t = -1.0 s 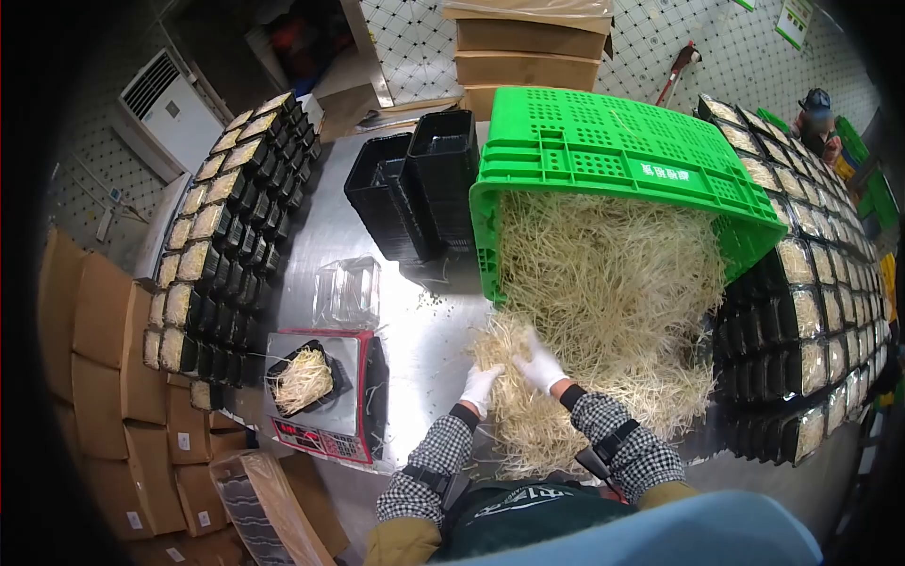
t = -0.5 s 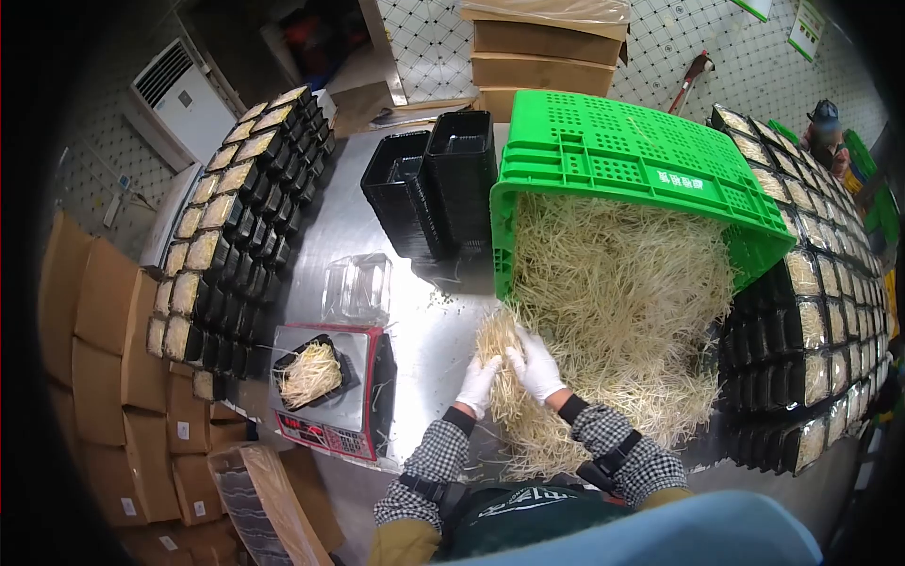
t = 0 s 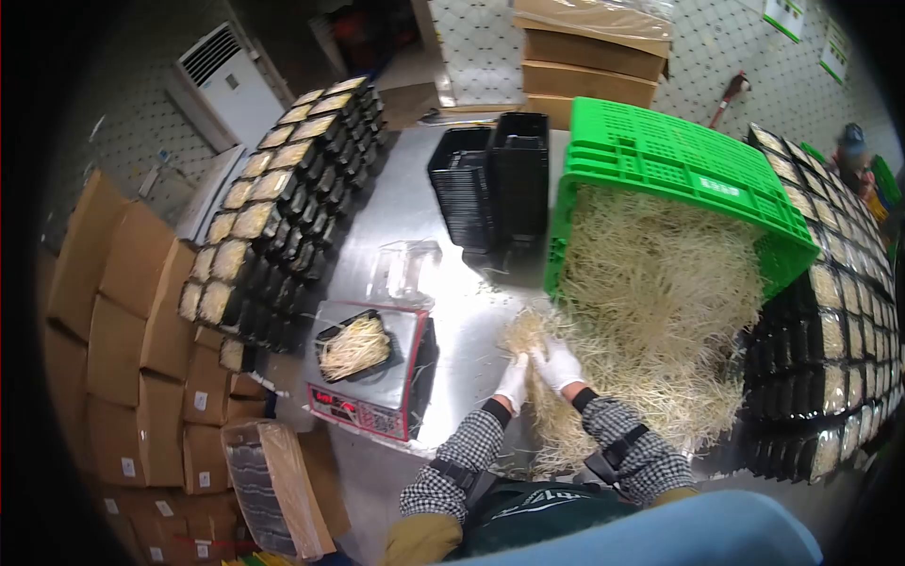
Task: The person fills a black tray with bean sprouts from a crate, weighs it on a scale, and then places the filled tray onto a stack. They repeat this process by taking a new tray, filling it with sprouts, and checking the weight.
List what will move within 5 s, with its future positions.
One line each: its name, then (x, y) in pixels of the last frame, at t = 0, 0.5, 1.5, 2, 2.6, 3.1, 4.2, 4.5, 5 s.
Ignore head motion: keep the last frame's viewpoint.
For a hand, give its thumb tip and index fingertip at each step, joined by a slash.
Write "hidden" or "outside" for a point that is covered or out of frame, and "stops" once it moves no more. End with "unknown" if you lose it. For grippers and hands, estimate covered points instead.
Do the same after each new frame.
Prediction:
handful of bean sprouts: (525, 337) (482, 385) (491, 392) (468, 390) (477, 378) (485, 368) (371, 348) hidden hidden
left hand: (521, 354)/(530, 354) (475, 433)/(468, 396) (462, 402)/(466, 366) (452, 393)/(451, 377) (472, 389)/(482, 396) (324, 381)/(311, 362) (366, 371)/(350, 320) (365, 357)/(358, 327) (333, 364)/(343, 327)
right hand: (531, 352)/(543, 337) (485, 427)/(494, 377) (556, 406)/(550, 346) (486, 392)/(479, 372) (467, 407)/(498, 366) (481, 390)/(480, 363) (395, 342)/(397, 338) (402, 333)/(407, 333) (445, 351)/(437, 311)

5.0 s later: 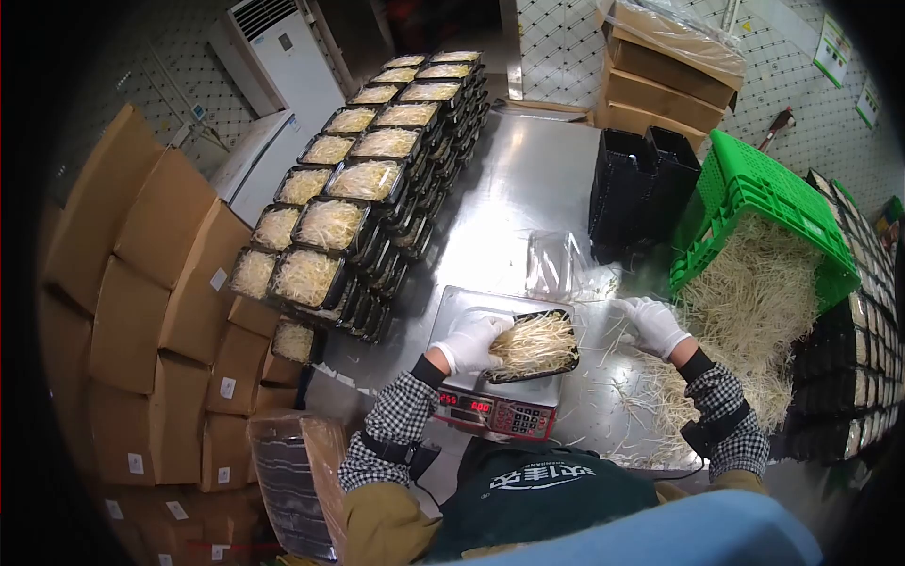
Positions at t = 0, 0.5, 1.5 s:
left hand: (498, 361)/(513, 318) (539, 376)/(523, 312) (511, 346)/(494, 305)
right hand: (624, 345)/(619, 306) (536, 356)/(524, 326) (589, 356)/(585, 303)

